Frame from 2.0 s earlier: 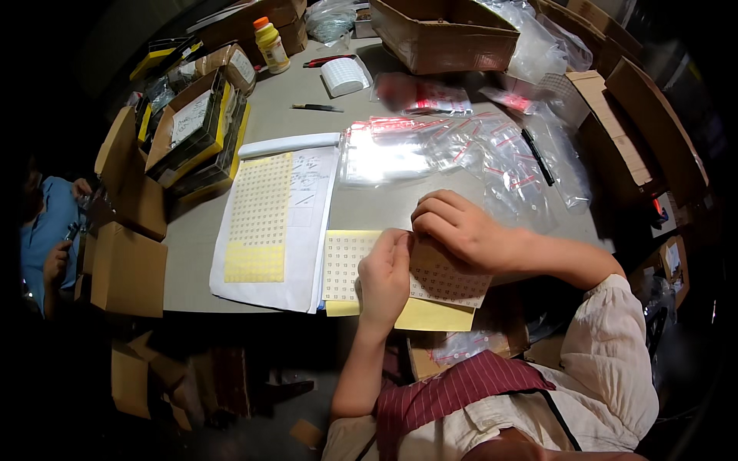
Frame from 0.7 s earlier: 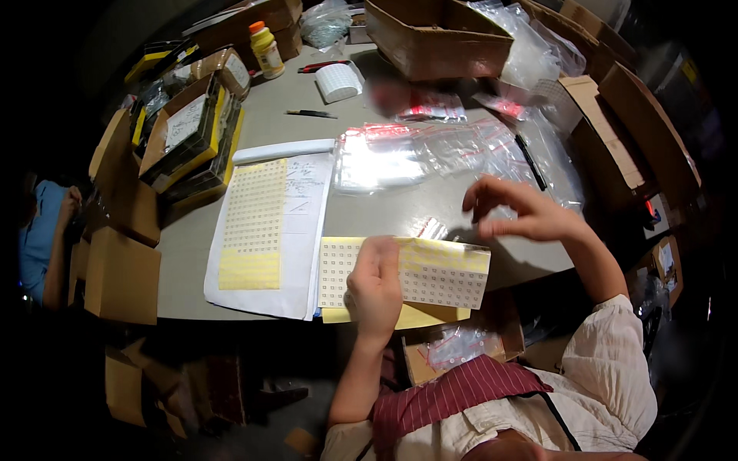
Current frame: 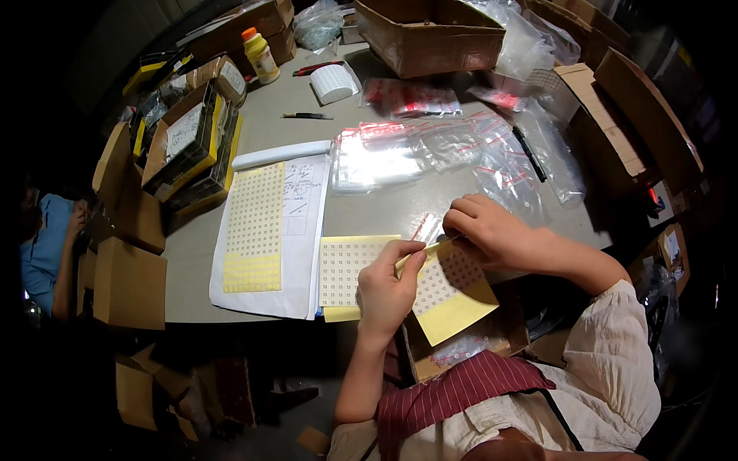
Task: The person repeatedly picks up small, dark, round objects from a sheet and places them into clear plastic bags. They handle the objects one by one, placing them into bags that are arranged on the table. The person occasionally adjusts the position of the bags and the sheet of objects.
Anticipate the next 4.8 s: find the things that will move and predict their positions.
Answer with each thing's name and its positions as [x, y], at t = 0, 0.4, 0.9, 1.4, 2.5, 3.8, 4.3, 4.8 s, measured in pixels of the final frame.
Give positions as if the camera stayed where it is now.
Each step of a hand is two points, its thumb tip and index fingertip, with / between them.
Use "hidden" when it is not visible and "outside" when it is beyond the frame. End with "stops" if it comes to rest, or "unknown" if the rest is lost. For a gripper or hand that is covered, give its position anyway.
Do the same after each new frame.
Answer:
yellow sheet of round number stickers: [447, 286] [444, 287] [442, 280] [442, 281] [439, 284] [441, 277] [442, 269] [441, 247]
clear zip bag with red stripe: hidden [445, 145] [439, 145] [448, 139] [457, 141] [453, 149] [474, 146] hidden
left hand: [420, 254]/[417, 247] [415, 253]/[412, 246] [418, 250]/[414, 244] [418, 251]/[414, 243] [415, 250]/[410, 243] [412, 247]/[403, 236] [410, 246]/[405, 243] [406, 245]/[402, 258]
right hand: [466, 245]/[453, 228] [478, 246]/[464, 238] [456, 136]/[459, 133] [456, 137]/[458, 123] [480, 236]/[464, 223] [447, 153]/[451, 139] [457, 249]/[451, 236] [457, 183]/[460, 155]

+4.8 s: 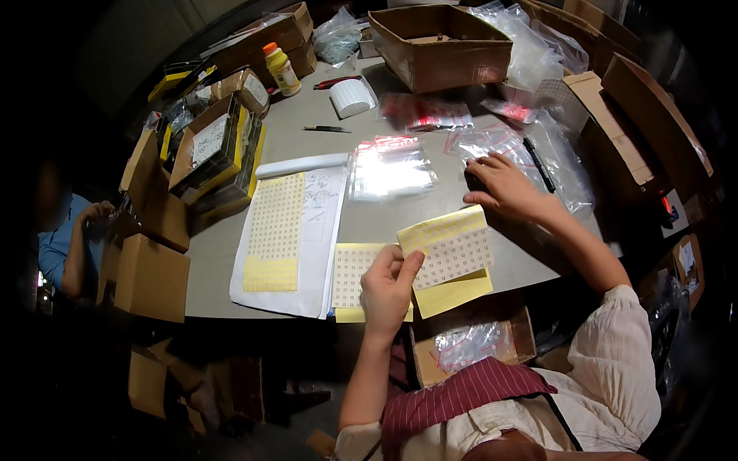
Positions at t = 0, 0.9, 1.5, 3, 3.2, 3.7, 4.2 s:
yellow sheet of round number stickers: [449, 256] [448, 259] [447, 274] [447, 294] [448, 297] [447, 286] [449, 285]
clear zip bag with red stripe: hidden hidden hidden hidden [392, 166] [392, 166] [438, 171]
left hand: [415, 253]/[411, 265] [418, 257]/[414, 251] [424, 261]/[419, 252] [427, 258]/[425, 257] stops
right hand: [467, 194]/[471, 167] [466, 226]/[458, 222] [459, 251]/[447, 229] [467, 263]/[442, 238] [465, 264]/[444, 245] [419, 163]/[417, 155] [466, 167]/[474, 157]

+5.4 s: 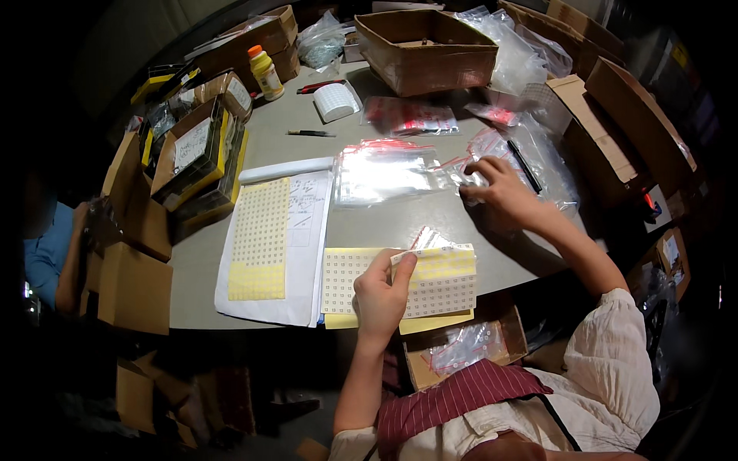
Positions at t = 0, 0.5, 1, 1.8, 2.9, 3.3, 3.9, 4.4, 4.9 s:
clear zip bag with red stripe: hidden hidden [389, 172] [390, 169] [446, 178] hidden hidden hidden hidden
clear zip bag with red stripe: hidden hidden hidden hidden [383, 169] [386, 169] [392, 168] [421, 165] [433, 164]
right hand: [485, 200]/[466, 188] [465, 260]/[446, 237] [466, 243]/[455, 231] [428, 162]/[427, 149] [437, 264]/[428, 255] [416, 165]/[420, 157] [427, 168]/[429, 154] [448, 176]/[455, 165] [432, 259]/[417, 244]

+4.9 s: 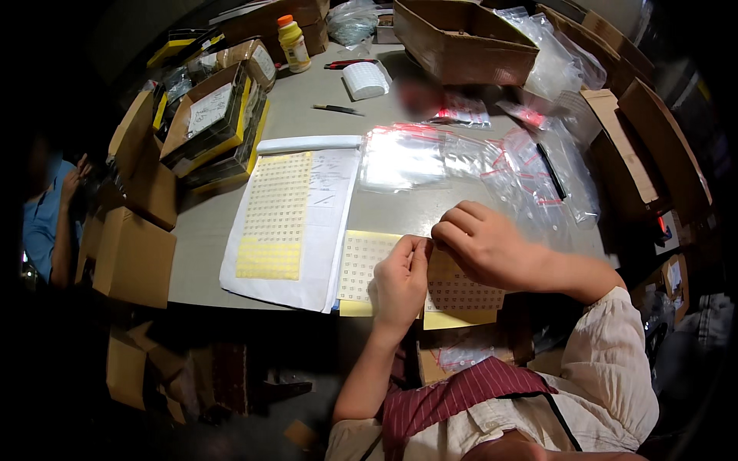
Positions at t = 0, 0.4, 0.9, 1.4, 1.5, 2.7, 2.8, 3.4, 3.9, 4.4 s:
yellow sheet of round number stickers: [461, 288] [463, 294] [463, 287] [462, 287] [463, 288] [447, 300] [451, 295] [467, 281] [463, 275] [450, 281]
clear zip bag with red stripe: hidden [412, 155] [439, 157] [436, 153] [439, 152] hidden hidden hidden hidden hidden
clear zip bag with red stripe: hidden hidden hidden hidden hidden hidden hidden [433, 155] [449, 153] [473, 156]
left hand: [423, 242]/[426, 250] [424, 243]/[426, 249] [425, 244]/[426, 249] [423, 244]/[425, 249] [422, 244]/[424, 249] [402, 247]/[405, 252] [410, 249]/[413, 250] [439, 256]/[428, 240] [429, 254]/[417, 237] [433, 253]/[427, 250]
right hand: [457, 253]/[445, 236] [458, 264]/[452, 249] [469, 156]/[480, 149] [473, 157]/[471, 143] [475, 156]/[476, 143] [432, 264]/[433, 248] [448, 254]/[447, 238] [467, 155]/[467, 144] [474, 170]/[474, 162] [480, 245]/[477, 229]

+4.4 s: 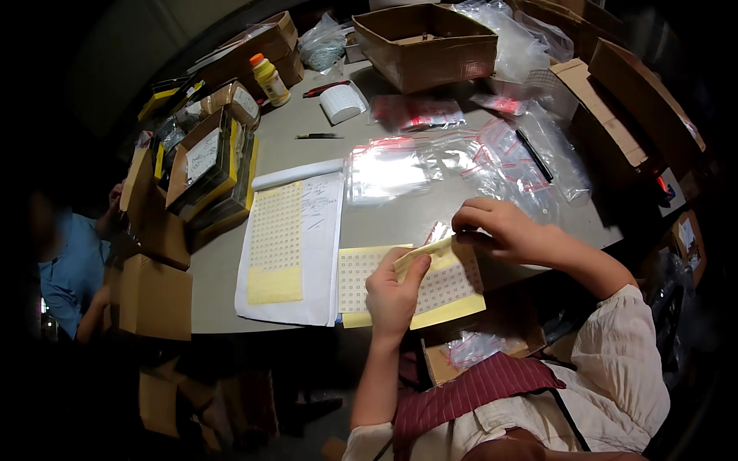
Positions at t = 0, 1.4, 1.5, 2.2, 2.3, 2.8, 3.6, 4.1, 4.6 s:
yellow sheet of round number stickers: [445, 281] [444, 277] [444, 278] [443, 277] [446, 275] [445, 277] [431, 276] [381, 279] [402, 270]
clear zip bag with red stripe: [444, 161] [444, 161] [444, 161] [442, 161] [462, 153] [458, 148] [455, 154] stops
left hand: [424, 257]/[420, 255] [422, 257]/[416, 256] [421, 257]/[415, 256] [416, 254]/[411, 254] [422, 253]/[416, 253] [426, 255]/[421, 254] [393, 261]/[392, 256] [334, 256]/[348, 254] [361, 259]/[358, 241]
right hand: [469, 243]/[463, 227] [469, 234]/[464, 217] [471, 241]/[464, 222] [469, 173]/[465, 166] [474, 162]/[477, 154] [447, 161]/[452, 145] [642, 445]/[621, 413] [648, 424]/[624, 403] [648, 418]/[621, 407]

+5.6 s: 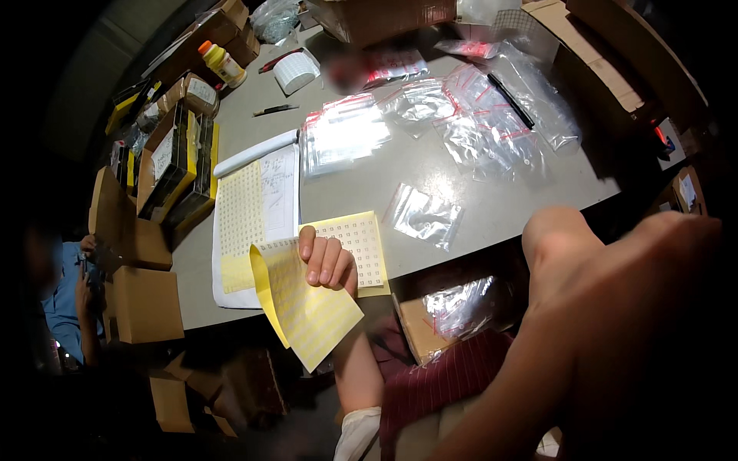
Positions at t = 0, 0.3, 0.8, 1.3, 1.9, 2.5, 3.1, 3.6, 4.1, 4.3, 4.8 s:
yellow sheet of round number stickers: [306, 302] [310, 298] [386, 248] [419, 231] [421, 243] [423, 258] [421, 253] [419, 247] stops
small clear zip bag with red stripe: [426, 216] [426, 216] [431, 187] [396, 178] stops
clear zip bag with red stripe: hidden hidden hidden hidden hidden hidden [335, 129] [365, 126] [407, 118] [377, 125] [402, 118]
left hand: [292, 252]/[304, 255] [289, 250]/[304, 254] [338, 230]/[344, 212] [391, 222]/[391, 214] [390, 225]/[388, 209] [396, 229]/[394, 225] [385, 219]/[384, 218] [390, 229]/[389, 222] [389, 218]/[386, 216] [388, 220]/[388, 214] [382, 215]/[390, 208]
right hand: outside/[580, 454] [614, 444]/[567, 436] [456, 188]/[441, 169] [426, 197]/[423, 188] [427, 212]/[417, 199] [433, 221]/[415, 208] [421, 207]/[402, 198] [386, 118]/[401, 108] [448, 104]/[456, 88] [419, 123]/[411, 111] [431, 106]/[437, 91]

